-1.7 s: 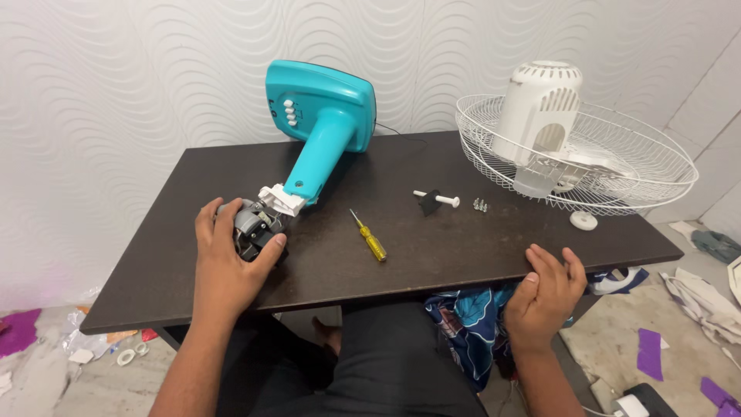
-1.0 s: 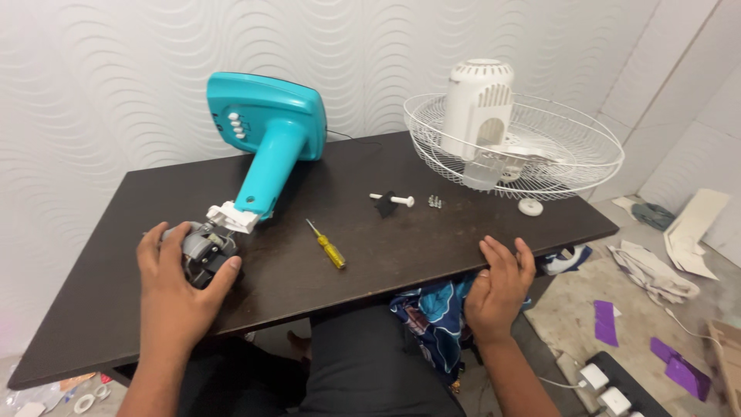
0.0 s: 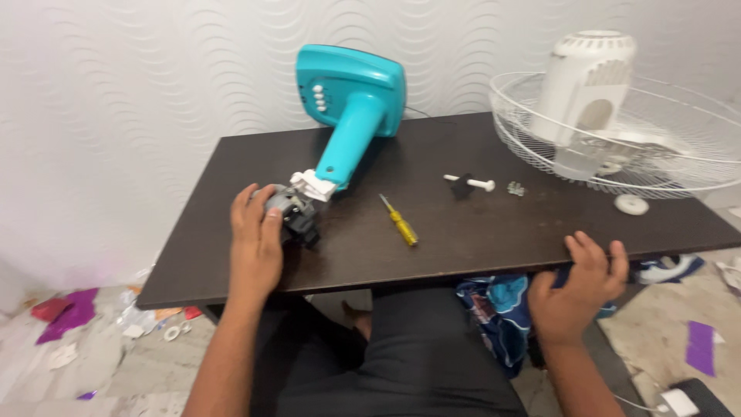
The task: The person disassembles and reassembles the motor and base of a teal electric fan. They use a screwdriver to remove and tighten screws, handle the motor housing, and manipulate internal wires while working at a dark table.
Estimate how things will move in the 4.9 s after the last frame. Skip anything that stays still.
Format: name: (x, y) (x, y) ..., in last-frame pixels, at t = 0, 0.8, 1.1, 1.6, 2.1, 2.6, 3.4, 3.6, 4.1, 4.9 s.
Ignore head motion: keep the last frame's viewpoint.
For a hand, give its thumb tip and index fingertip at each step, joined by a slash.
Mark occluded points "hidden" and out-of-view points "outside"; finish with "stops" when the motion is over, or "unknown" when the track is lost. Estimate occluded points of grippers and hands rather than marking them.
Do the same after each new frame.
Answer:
left hand: (272, 211)/(269, 188) (314, 229)/(271, 189) (318, 230)/(273, 190) (319, 229)/(273, 189) (322, 228)/(277, 188) (323, 228)/(277, 187) (323, 227)/(277, 185) (326, 230)/(278, 188) stops
right hand: (557, 272)/(572, 241) (556, 269)/(575, 237) (556, 269)/(573, 237) (557, 272)/(574, 238) (557, 271)/(576, 239) (587, 261)/(580, 239) (532, 198)/(529, 185) (530, 200)/(529, 186) stops

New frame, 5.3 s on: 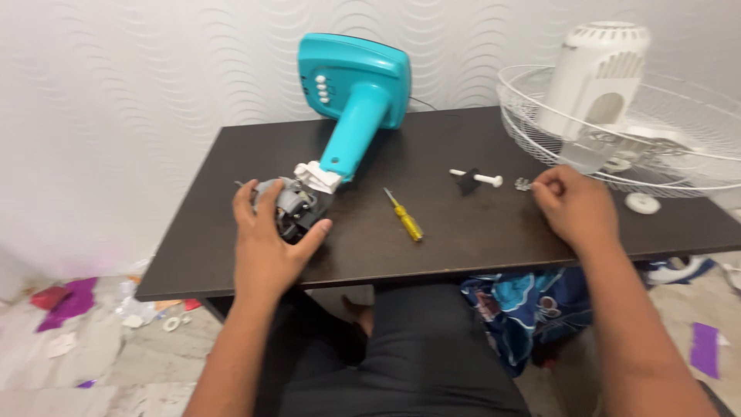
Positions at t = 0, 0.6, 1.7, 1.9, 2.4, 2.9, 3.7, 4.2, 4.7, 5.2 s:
teal fan base with attached motor: (353, 131) (357, 133) (355, 123) (351, 123) (339, 125) (339, 119) (331, 116) (313, 87) (312, 99) (228, 71)
left hand: (325, 225)/(277, 182) (342, 238)/(292, 171) (302, 174)/(271, 156) (287, 159)/(260, 151) (262, 127)/(238, 133) (264, 147)/(236, 129) (276, 158)/(241, 136) (253, 170)/(221, 151) (258, 193)/(218, 174) (227, 202)/(186, 205)
right hand: (536, 186)/(544, 182) (527, 185)/(538, 189) (533, 186)/(544, 192) (534, 188)/(545, 192) (531, 189)/(543, 193) (539, 190)/(549, 196) stops

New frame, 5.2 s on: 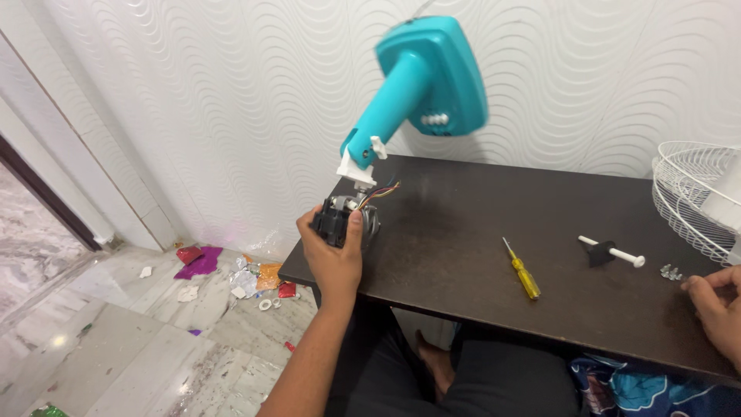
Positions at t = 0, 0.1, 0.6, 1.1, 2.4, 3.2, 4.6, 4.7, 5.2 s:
teal fan base with attached motor: (390, 104) (381, 105) (339, 125) (353, 112) (377, 115) (362, 127) (371, 119) (372, 120) (383, 118)
left hand: (359, 215)/(323, 208) (361, 221)/(322, 216) (361, 231)/(333, 238) (379, 239)/(345, 227) (419, 257)/(376, 232) (435, 252)/(409, 240) (427, 273)/(435, 242) (429, 274)/(436, 245) (428, 277)/(439, 248)
right hand: (692, 278)/(696, 292) (690, 279)/(696, 293) (691, 282)/(698, 295) (688, 280)/(697, 293) (679, 285)/(690, 288) (687, 290)/(691, 287) (682, 279)/(690, 273) (663, 280)/(664, 273) (477, 257)/(473, 249)

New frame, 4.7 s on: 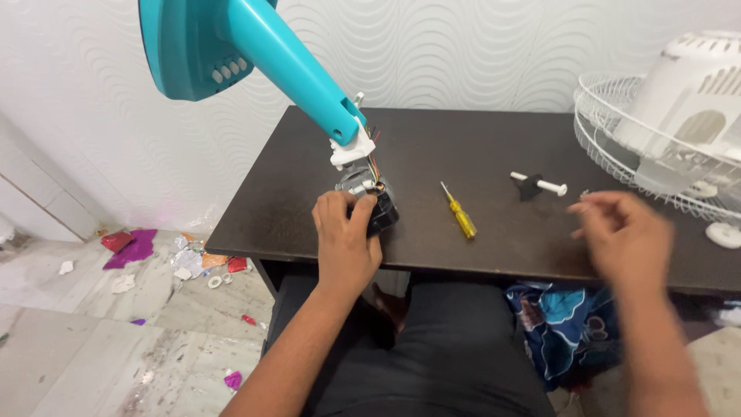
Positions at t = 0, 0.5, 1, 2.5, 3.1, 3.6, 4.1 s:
teal fan base with attached motor: (286, 65) (298, 62) (305, 71) (313, 67) (330, 75) (338, 74) (338, 79)
small metal screw: hidden (408, 202) (392, 201) hidden hidden hidden hidden
left hand: (370, 229)/(373, 198) (369, 232)/(376, 200) (371, 233)/(378, 205) (374, 225)/(381, 196) (376, 223)/(339, 163) (389, 223)/(342, 157) (381, 224)/(360, 155)
right hand: (583, 205)/(584, 199) (415, 204)/(411, 197) (398, 202)/(394, 198) (396, 210)/(390, 197) (394, 210)/(399, 204) (406, 215)/(401, 203) (394, 213)/(396, 204)

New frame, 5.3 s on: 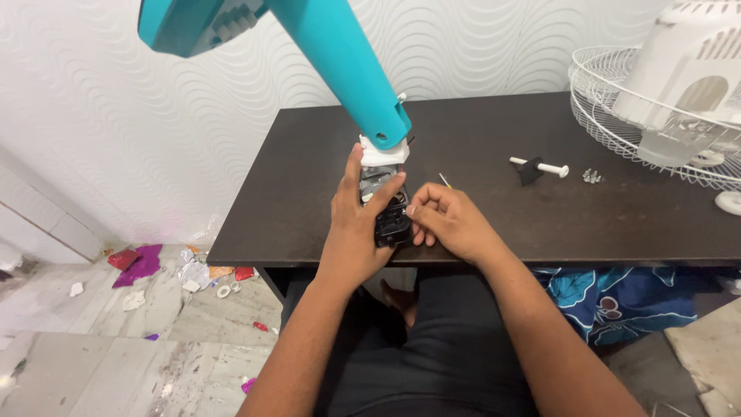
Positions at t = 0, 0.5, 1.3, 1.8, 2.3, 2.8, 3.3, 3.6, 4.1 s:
teal fan base with attached motor: (336, 60) (334, 63) (351, 58) (335, 54) (333, 54) (338, 62) (347, 71) (339, 67) (349, 63)
yellow screwdriver: (445, 181) (445, 181) (445, 181) (445, 181) (445, 181) (445, 181) (445, 181) (445, 181) (453, 205)
left hand: (396, 231)/(403, 177) (398, 231)/(405, 178) (403, 220)/(405, 176) (404, 216)/(402, 174) (402, 218)/(403, 174) (401, 219)/(404, 176) (398, 221)/(403, 176) (393, 224)/(402, 174) (393, 228)/(405, 179)
right hand: (410, 207)/(413, 216) (412, 209)/(413, 217) (416, 208)/(412, 212) (414, 212)/(408, 206) (417, 207)/(412, 200) (421, 209)/(412, 200) (423, 213)/(414, 208) (458, 202)/(447, 198) (454, 208)/(468, 207)

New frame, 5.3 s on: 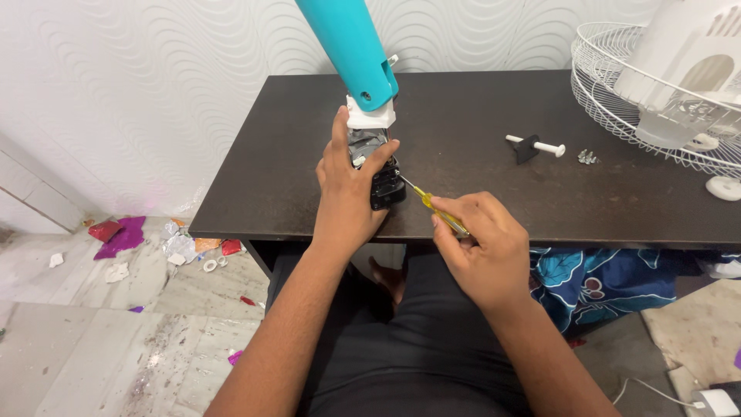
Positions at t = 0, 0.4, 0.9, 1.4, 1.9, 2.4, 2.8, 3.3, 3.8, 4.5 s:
teal fan base with attached motor: (347, 44) (350, 46) (350, 45) (364, 48) (368, 64) (342, 8) outside outside outside (340, 0)
left hand: (390, 195)/(396, 145) (389, 195)/(397, 147) (389, 197)/(398, 150) (385, 200)/(399, 150) (381, 201)/(401, 149) (386, 205)/(402, 151) (391, 205)/(400, 154) (394, 205)/(402, 152) (394, 206)/(401, 152) (399, 208)/(404, 154)
right hand: (437, 218)/(435, 198) (436, 216)/(434, 197) (433, 203)/(441, 195) (444, 210)/(454, 218) (446, 209)/(454, 196) (428, 220)/(443, 209) (435, 214)/(455, 190) (438, 206)/(455, 187) (449, 201)/(460, 206) (438, 210)/(460, 187)

